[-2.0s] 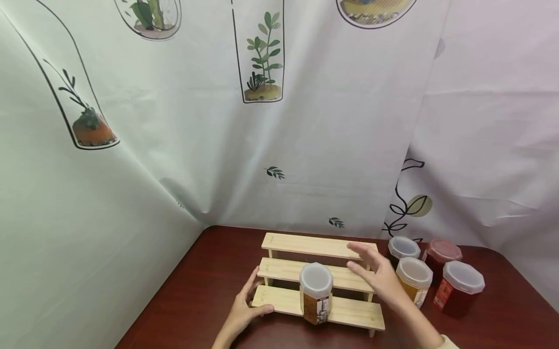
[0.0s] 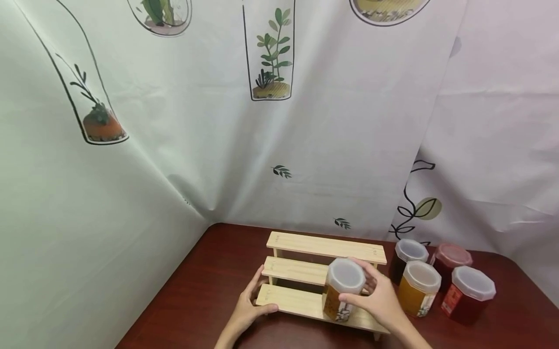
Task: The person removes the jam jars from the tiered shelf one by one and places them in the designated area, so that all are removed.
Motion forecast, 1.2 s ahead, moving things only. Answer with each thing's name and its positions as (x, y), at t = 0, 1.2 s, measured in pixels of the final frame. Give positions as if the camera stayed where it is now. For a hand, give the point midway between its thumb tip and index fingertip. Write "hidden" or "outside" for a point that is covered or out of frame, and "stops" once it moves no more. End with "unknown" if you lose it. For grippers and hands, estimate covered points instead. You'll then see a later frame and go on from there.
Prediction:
amber jam jar with white lid: (343, 290) (456, 317)
right hand: (342, 280) (464, 300)

